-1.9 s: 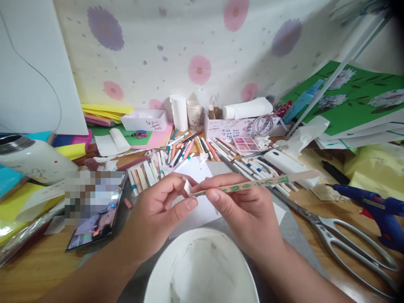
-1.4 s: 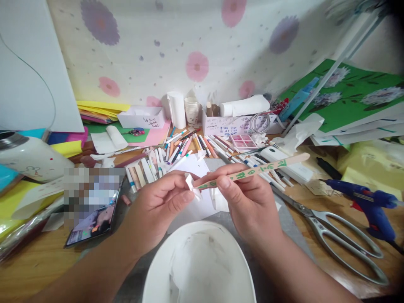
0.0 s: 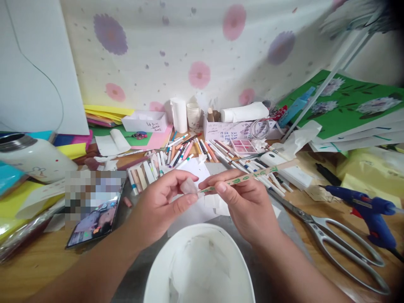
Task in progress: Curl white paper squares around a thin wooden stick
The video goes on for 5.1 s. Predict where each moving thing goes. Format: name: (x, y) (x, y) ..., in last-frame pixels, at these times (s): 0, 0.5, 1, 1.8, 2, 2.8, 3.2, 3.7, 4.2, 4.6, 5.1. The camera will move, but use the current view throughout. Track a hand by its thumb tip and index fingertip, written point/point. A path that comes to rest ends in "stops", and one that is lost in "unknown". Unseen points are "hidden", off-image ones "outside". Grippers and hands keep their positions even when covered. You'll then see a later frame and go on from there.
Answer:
thin wooden stick with green print: (240, 179) (257, 188) (261, 191) (263, 192) (264, 193) (268, 199) (278, 198) (278, 207) (267, 206) (276, 202) (275, 206)
small white paper square: (188, 187) (178, 191) (178, 192) (179, 192) (180, 192) (178, 194) (178, 192) (177, 188) stops
left hand: (197, 192)/(194, 184) (193, 193)/(192, 201) (197, 197)/(190, 206) (193, 198)/(188, 207) (193, 198)/(189, 205) (195, 200)/(188, 208) (197, 202)/(194, 203) (194, 195)/(191, 205) (193, 193)/(190, 203) (196, 197)/(195, 197) (194, 195)/(191, 204)
right hand: (213, 182)/(209, 187) (221, 196)/(215, 192) (216, 199)/(209, 195) (214, 204)/(207, 204) (212, 205)/(205, 202) (212, 209)/(205, 204) (221, 208)/(215, 199) (212, 213)/(204, 207) (210, 211)/(200, 207) (215, 205)/(208, 201) (212, 210)/(204, 208)

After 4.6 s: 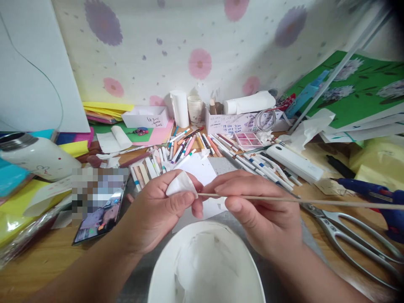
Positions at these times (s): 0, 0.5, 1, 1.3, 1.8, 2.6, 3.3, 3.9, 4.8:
thin wooden stick with green print: (295, 200) (295, 204) (297, 206) (286, 202) (281, 190) (278, 195) (281, 195) (277, 189) (292, 207)
small white paper square: (181, 184) (178, 183) (181, 186) (177, 188) (186, 191) (184, 195) (192, 195) (192, 196) (198, 198)
left hand: (199, 194)/(199, 194) (198, 191)/(195, 201) (202, 196)/(201, 205) (196, 192)/(197, 208) (197, 193)/(200, 201) (196, 196)/(198, 203) (199, 201)/(201, 208) (196, 189)/(201, 197) (195, 193)/(199, 201)
right hand: (221, 203)/(214, 199) (218, 209)/(209, 207) (221, 207)/(208, 207) (223, 206)/(213, 198) (229, 195)/(225, 189) (225, 201)/(217, 196) (221, 200)/(211, 201) (222, 195)/(215, 190) (215, 202)/(207, 206)

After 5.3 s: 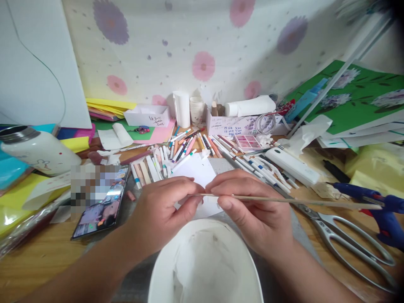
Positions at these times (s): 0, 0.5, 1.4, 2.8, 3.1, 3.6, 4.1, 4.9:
thin wooden stick with green print: (287, 200) (307, 236) (289, 193) (278, 226) (282, 189) (278, 183) (283, 186) (292, 198)
small white paper square: (199, 196) (202, 197) (198, 187) (190, 175) (195, 190) (199, 184) (193, 196) (193, 197)
left hand: (195, 193)/(198, 205) (192, 193)/(201, 199) (181, 186)/(179, 197) (189, 183)/(187, 199) (194, 188)/(190, 206) (197, 191)/(195, 200) (199, 196)/(197, 202) (202, 199)/(200, 203)
right hand: (217, 199)/(211, 203) (213, 209)/(207, 207) (223, 188)/(217, 198) (234, 288)/(240, 299) (226, 206)/(219, 208) (233, 199)/(225, 204) (236, 197)/(230, 198) (223, 205)/(219, 207)

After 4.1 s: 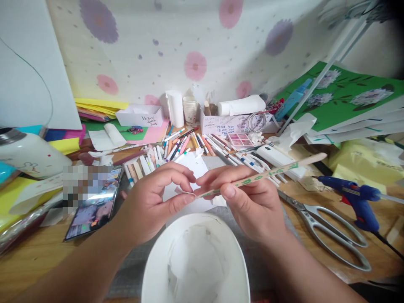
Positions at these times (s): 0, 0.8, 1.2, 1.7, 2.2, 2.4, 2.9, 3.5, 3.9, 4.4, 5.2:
thin wooden stick with green print: (260, 177) (267, 187) (270, 190) (278, 192) (270, 198) (261, 167) (275, 150) (253, 173) (266, 181) (267, 198) (274, 197)
small white paper square: (184, 192) (184, 193) (185, 192) (189, 184) (188, 185) (190, 188) (188, 189) (186, 198) (178, 194) (175, 195) (182, 202)
thin translucent white paper layer: hidden hidden hidden hidden hidden (197, 181) (225, 170) hidden hidden hidden hidden
left hand: (190, 192)/(188, 198) (193, 194)/(191, 198) (192, 193)/(190, 198) (180, 187)/(175, 202) (186, 188)/(182, 202) (185, 189)/(178, 203) (176, 185)/(171, 201) (195, 203)/(194, 189) (187, 195)/(189, 204) (186, 199)/(181, 212) (185, 193)/(185, 211)
right hand: (221, 189)/(214, 190) (210, 198)/(204, 198) (206, 198)/(199, 200) (213, 191)/(207, 192) (204, 197)/(196, 201) (224, 172)/(221, 174) (260, 147)/(256, 157) (221, 185)/(218, 184) (220, 194)/(214, 186) (207, 207)/(199, 203) (206, 207)/(198, 205)

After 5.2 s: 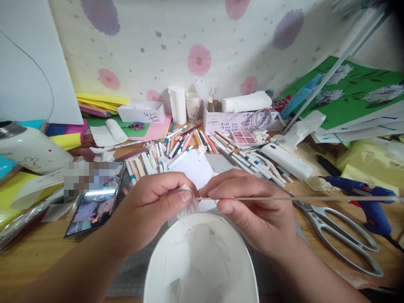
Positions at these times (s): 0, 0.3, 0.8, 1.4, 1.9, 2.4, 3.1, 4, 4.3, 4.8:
thin wooden stick with green print: (294, 199) (282, 190) (278, 186) (303, 232) (324, 183) (394, 256) (223, 190) (247, 158) (255, 160) (266, 168)
small white paper square: (186, 200) (187, 197) (186, 187) (187, 180) (196, 202) hidden hidden hidden hidden hidden
small white paper square: hidden hidden hidden hidden hidden hidden (215, 180) (191, 186) (190, 187) (192, 189)
left hand: (189, 191)/(189, 210) (188, 187)/(190, 203) (184, 183)/(191, 181) (191, 190)/(180, 206) (186, 201)/(174, 222) (197, 222)/(196, 235) (182, 170)/(186, 179) (192, 178)/(187, 182) (194, 181)/(190, 184) (194, 187)/(194, 190)
right hand: (213, 207)/(206, 206) (210, 204)/(205, 208) (211, 194)/(206, 204) (204, 205)/(194, 205) (281, 200)/(275, 201) (293, 255)/(285, 262) (209, 199)/(212, 205) (223, 161)/(219, 167) (223, 168)/(220, 171) (222, 178)/(218, 178)

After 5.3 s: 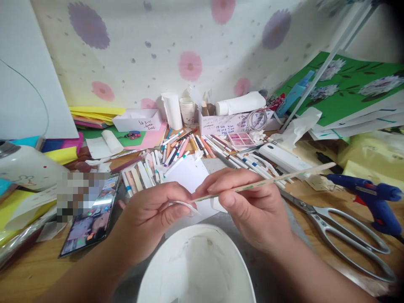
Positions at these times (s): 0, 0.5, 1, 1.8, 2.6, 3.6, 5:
thin wooden stick with green print: (264, 183) (269, 187) (271, 188) (283, 197) (276, 265) (271, 197) (257, 164)
small white paper square: (184, 205) (184, 207) (184, 208) (182, 205) (183, 198) (186, 199) (190, 199)
left hand: (194, 206)/(193, 217) (193, 207)/(190, 220) (189, 208)/(187, 222) (189, 204)/(184, 201) (181, 204)/(179, 217) (183, 201)/(182, 219) (178, 205)/(174, 222)
right hand: (218, 197)/(214, 191) (217, 207)/(207, 207) (214, 207)/(205, 212) (208, 213)/(204, 217) (200, 232)/(188, 226) (205, 210)/(200, 209) (227, 168)/(228, 176)

